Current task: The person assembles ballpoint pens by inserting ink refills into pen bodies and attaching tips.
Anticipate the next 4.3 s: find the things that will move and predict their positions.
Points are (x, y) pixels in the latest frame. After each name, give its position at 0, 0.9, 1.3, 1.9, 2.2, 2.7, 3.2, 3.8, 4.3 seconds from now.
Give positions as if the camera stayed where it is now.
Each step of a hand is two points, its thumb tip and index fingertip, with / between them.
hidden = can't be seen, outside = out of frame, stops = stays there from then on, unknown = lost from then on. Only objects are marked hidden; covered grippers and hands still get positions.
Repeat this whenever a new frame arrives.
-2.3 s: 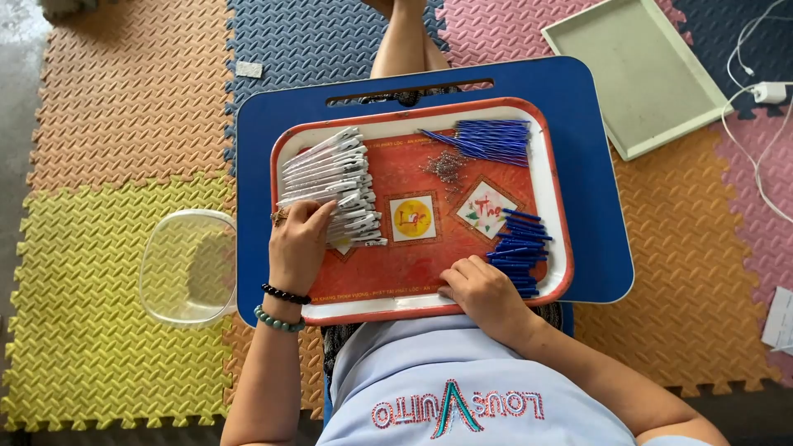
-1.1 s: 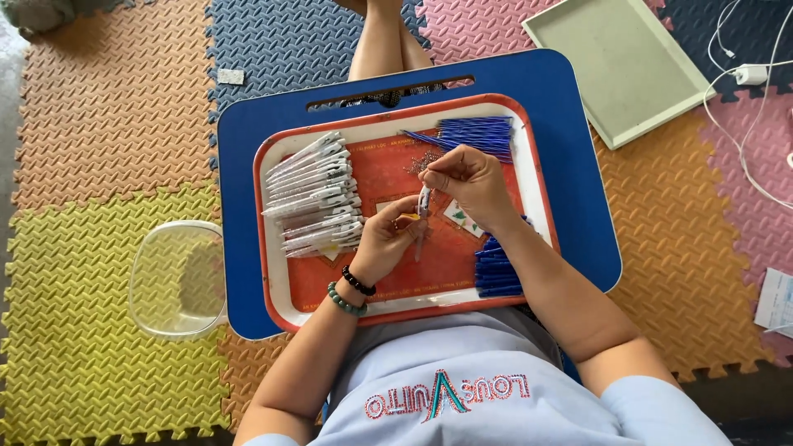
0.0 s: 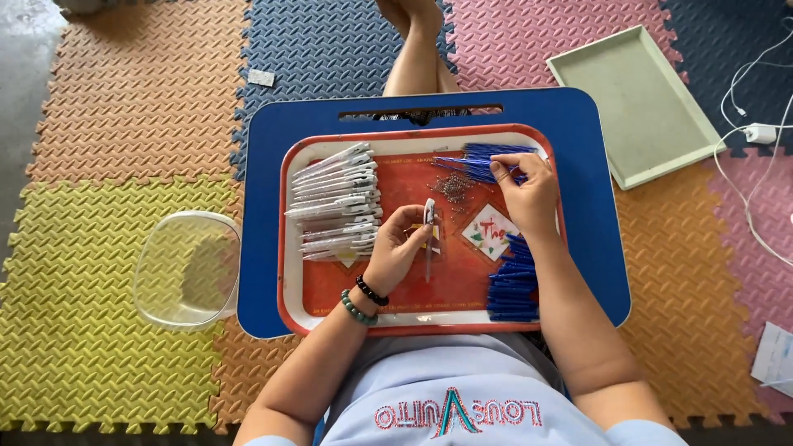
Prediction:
white pen barrel: (429, 238) (431, 252) (432, 252) (433, 258) stops
blue ink refill: (471, 161) (472, 190) (472, 189) (471, 192) (471, 198) (445, 229) hidden hidden hidden
pile of blue pen plungers: (513, 282) (513, 282) (513, 282) (513, 282) (513, 282) (513, 282) (511, 285) (510, 275) (503, 256)
left hand: (431, 228)/(431, 210) (439, 239)/(441, 209) (439, 241)/(443, 212) (437, 246)/(446, 210) (436, 251)/(449, 218) (437, 249)/(444, 213) (440, 249)/(449, 211) (438, 250)/(445, 212) (434, 246)/(443, 209)
right hand: (488, 164)/(491, 162) (503, 157)/(500, 156) (501, 155)/(496, 152) (497, 158)/(493, 155) (497, 162)/(491, 158) (446, 218)/(444, 208) (500, 319)/(491, 262) (500, 311)/(482, 265) (481, 287)/(472, 238)

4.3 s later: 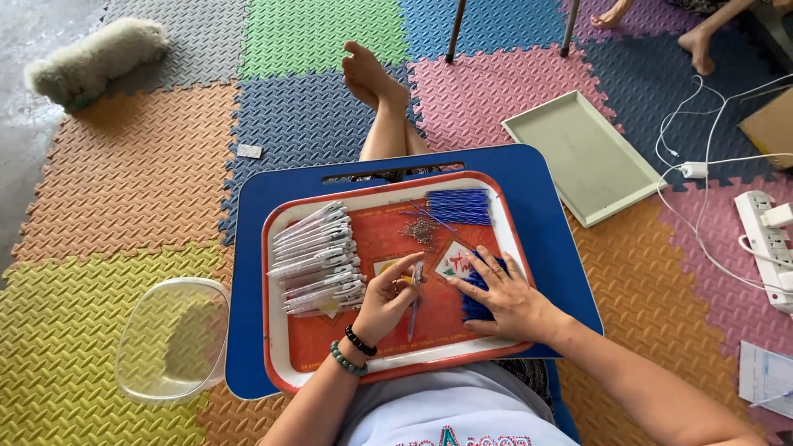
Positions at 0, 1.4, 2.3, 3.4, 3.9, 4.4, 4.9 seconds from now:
white pen barrel: (415, 301) (454, 327) (404, 277) (425, 304) (425, 307) (425, 304) (424, 293)
pile of blue pen plungers: (478, 291) (457, 253) (455, 270) stops
left hand: (415, 287)/(420, 251) (455, 327)/(472, 312) (406, 275)/(416, 251) (427, 298)/(432, 271) (429, 299)/(435, 278) stops
right hand: (464, 326)/(451, 278) (472, 256)/(471, 246) (434, 242)/(432, 232) (441, 247)/(446, 238) (440, 249)/(444, 241) (440, 249)/(445, 245) (446, 239)/(445, 242)

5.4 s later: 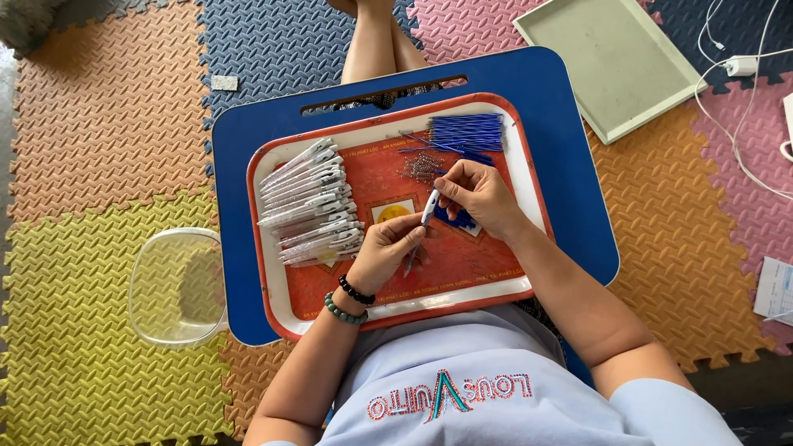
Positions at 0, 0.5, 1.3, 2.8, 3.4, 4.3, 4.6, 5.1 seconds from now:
white pen barrel: (421, 230) (419, 228) (395, 208) (163, 289) (209, 287) stops
blue pen plunger: (439, 187) (439, 186) (395, 167) (129, 262) (190, 297) stops
left hand: (419, 228)/(425, 213) (417, 226)/(425, 213) (391, 207)/(403, 193) (163, 279)/(157, 273) (230, 281)/(233, 273) (261, 231)/(261, 216) (326, 232)/(329, 223) (409, 217)/(409, 190)
right hand: (439, 181)/(444, 186) (437, 180)/(439, 189) (426, 192)/(431, 183) (421, 202)/(414, 190) (419, 203)/(415, 194) (419, 200)/(417, 196) (422, 196)/(422, 192) (441, 172)/(442, 163)

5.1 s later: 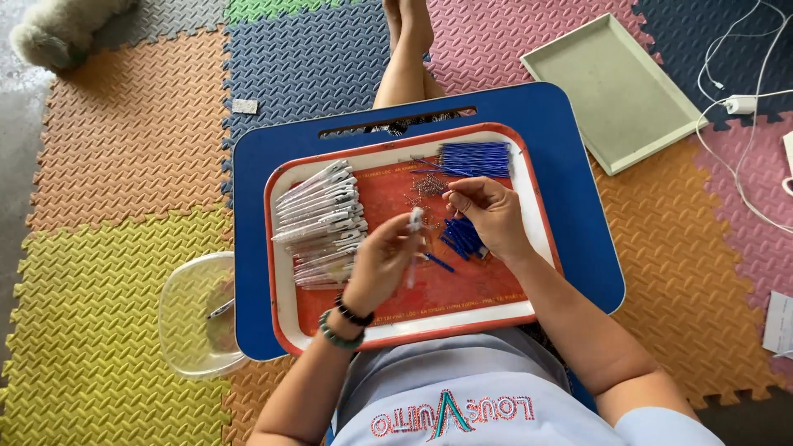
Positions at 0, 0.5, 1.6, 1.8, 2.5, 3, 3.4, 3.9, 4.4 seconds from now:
white pen barrel: (413, 245) (433, 254) (420, 250) (416, 246) (433, 260) stops
blue ink refill: hidden hidden (446, 177) (444, 190) (438, 230) hidden hidden hidden hidden
left hand: (418, 237)/(419, 212) (437, 244)/(437, 219) (420, 240)/(409, 201) (413, 236)/(401, 199) (435, 253)/(434, 215) (429, 246)/(425, 207) (426, 245)/(423, 206) (432, 253)/(433, 214) (431, 251)/(431, 212)
right hand: (450, 196)/(451, 187) (435, 213)/(439, 205) (472, 167)/(470, 171) (471, 172)/(469, 175) (445, 216)/(445, 206) (459, 202)/(461, 193) (450, 201)/(449, 200) (442, 220)/(437, 214) (443, 223)/(444, 211)

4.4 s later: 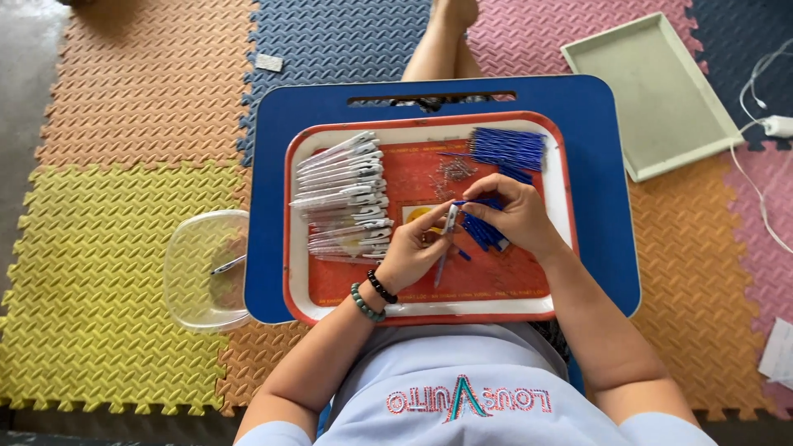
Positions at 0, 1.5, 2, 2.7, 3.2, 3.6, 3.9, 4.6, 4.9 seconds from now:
white pen barrel: (445, 244) (446, 247) (451, 223) (447, 223) (420, 212) (186, 243) (200, 255) (230, 282) (230, 282)
white pen barrel: hidden hidden hidden hidden hidden hidden hidden (380, 210) (435, 220)
blue pen plunger: (466, 203) (466, 196) (481, 180) (474, 185) (439, 172) (185, 204) (194, 222) (215, 261) (215, 261)
left hand: (448, 237)/(453, 198) (454, 240)/(455, 209) (453, 233)/(458, 215) (445, 229)/(450, 217) (420, 224)/(426, 204) (190, 250)/(182, 239) (247, 226)/(245, 214) (391, 210)/(398, 191) (445, 210)/(448, 174)
right hand: (464, 210)/(467, 197) (462, 201)/(468, 180) (481, 179)/(484, 170) (476, 179)/(474, 184) (484, 172)/(482, 170) (452, 214)/(449, 207) (455, 201)/(455, 198) (441, 229)/(441, 223) (446, 214)/(448, 207)

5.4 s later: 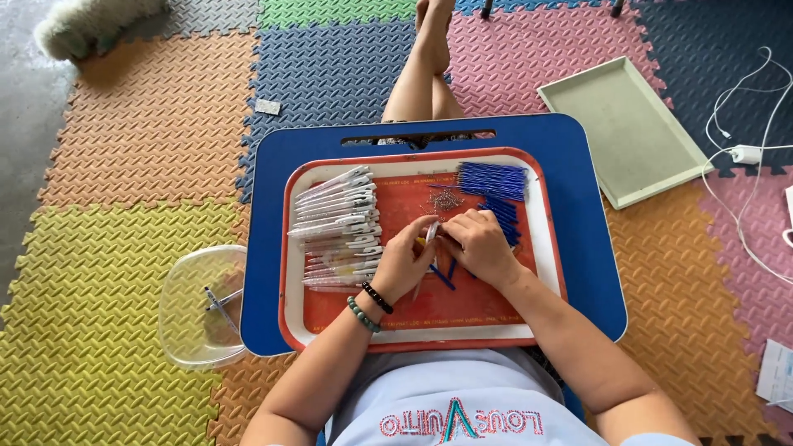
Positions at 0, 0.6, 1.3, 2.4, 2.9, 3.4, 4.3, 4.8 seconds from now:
left hand: (435, 244)/(437, 214) (433, 249)/(436, 218) (432, 249)/(432, 219) (436, 250)/(437, 218) (442, 258)/(442, 231) (440, 250)/(440, 222) (422, 233)/(422, 207) (420, 234)/(422, 206)
right hand: (436, 237)/(441, 230) (434, 237)/(439, 231) (436, 239)/(439, 229) (449, 221)/(448, 216) (444, 228)/(450, 221) (447, 224)/(449, 222) (489, 187)/(490, 188) (493, 190)/(489, 191)

